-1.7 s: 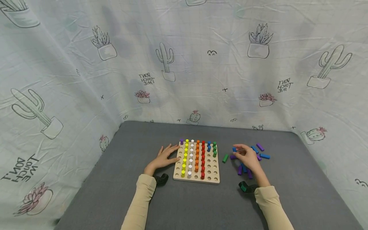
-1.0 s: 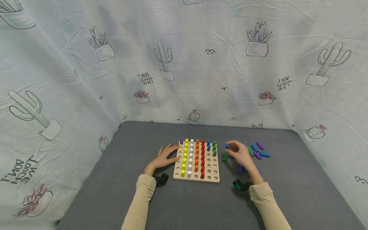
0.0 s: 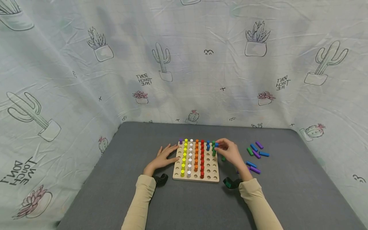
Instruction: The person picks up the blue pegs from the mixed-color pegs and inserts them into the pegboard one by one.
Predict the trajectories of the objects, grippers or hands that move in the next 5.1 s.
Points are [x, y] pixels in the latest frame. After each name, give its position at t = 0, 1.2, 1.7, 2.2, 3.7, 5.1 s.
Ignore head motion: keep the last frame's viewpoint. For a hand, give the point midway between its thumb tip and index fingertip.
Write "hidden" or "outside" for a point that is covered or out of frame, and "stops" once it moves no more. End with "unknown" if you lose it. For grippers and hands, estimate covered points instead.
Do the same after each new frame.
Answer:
blue wooden peg: [217, 145] [210, 148] [208, 151] stops
right hand: [214, 146] [208, 150] [206, 152] [206, 153] [217, 150] [231, 153]

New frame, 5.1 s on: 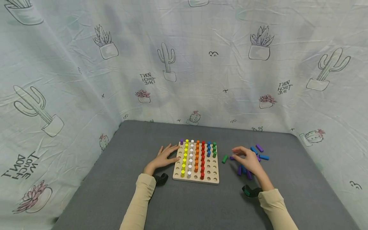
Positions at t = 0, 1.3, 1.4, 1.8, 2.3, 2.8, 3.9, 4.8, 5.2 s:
blue wooden peg: [244, 170] [244, 170] [244, 170] [244, 170] [244, 170] [243, 168] [242, 165] [240, 160] [237, 158]
right hand: [232, 154] [241, 162] [241, 163] [241, 165] [242, 166] [241, 168] [242, 166] [238, 161] [235, 160]

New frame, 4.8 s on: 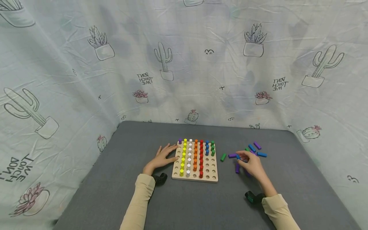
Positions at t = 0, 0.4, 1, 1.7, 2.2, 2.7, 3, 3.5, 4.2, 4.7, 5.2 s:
blue wooden peg: [238, 157] [235, 156] [231, 154] [224, 152] [220, 152] [215, 152] [213, 154] [210, 155] [208, 156] stops
right hand: [236, 158] [233, 158] [228, 154] [222, 153] [217, 153] [213, 154] [210, 155] [208, 156] stops

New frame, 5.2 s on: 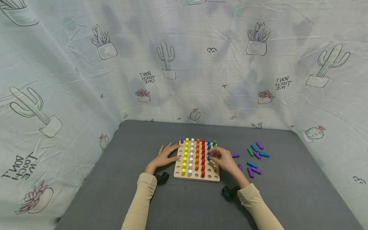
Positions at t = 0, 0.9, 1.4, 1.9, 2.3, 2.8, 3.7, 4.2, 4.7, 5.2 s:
right hand: [208, 157] [217, 155] [223, 156] [229, 157] [234, 157] [240, 157] [248, 161] stops

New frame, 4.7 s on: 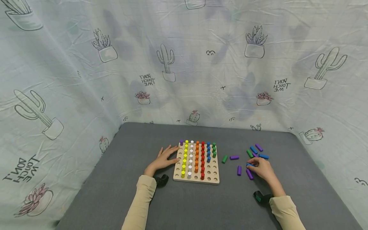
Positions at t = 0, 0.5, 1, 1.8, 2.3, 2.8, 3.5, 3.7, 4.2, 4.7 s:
blue wooden peg: [249, 165] [249, 163] [249, 160] [246, 155] [242, 154] [236, 155] [228, 155] [226, 155] [222, 157] [217, 158]
right hand: [247, 166] [249, 164] [249, 161] [245, 158] [241, 156] [235, 156] [227, 157] [225, 157] [220, 159] [215, 160]

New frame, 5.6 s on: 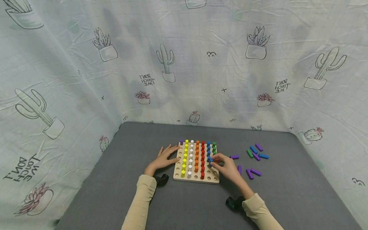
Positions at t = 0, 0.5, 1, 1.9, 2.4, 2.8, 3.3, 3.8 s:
right hand: [210, 163] [209, 164] [208, 164] [208, 165] [210, 163] [215, 160] [223, 154] [232, 151]

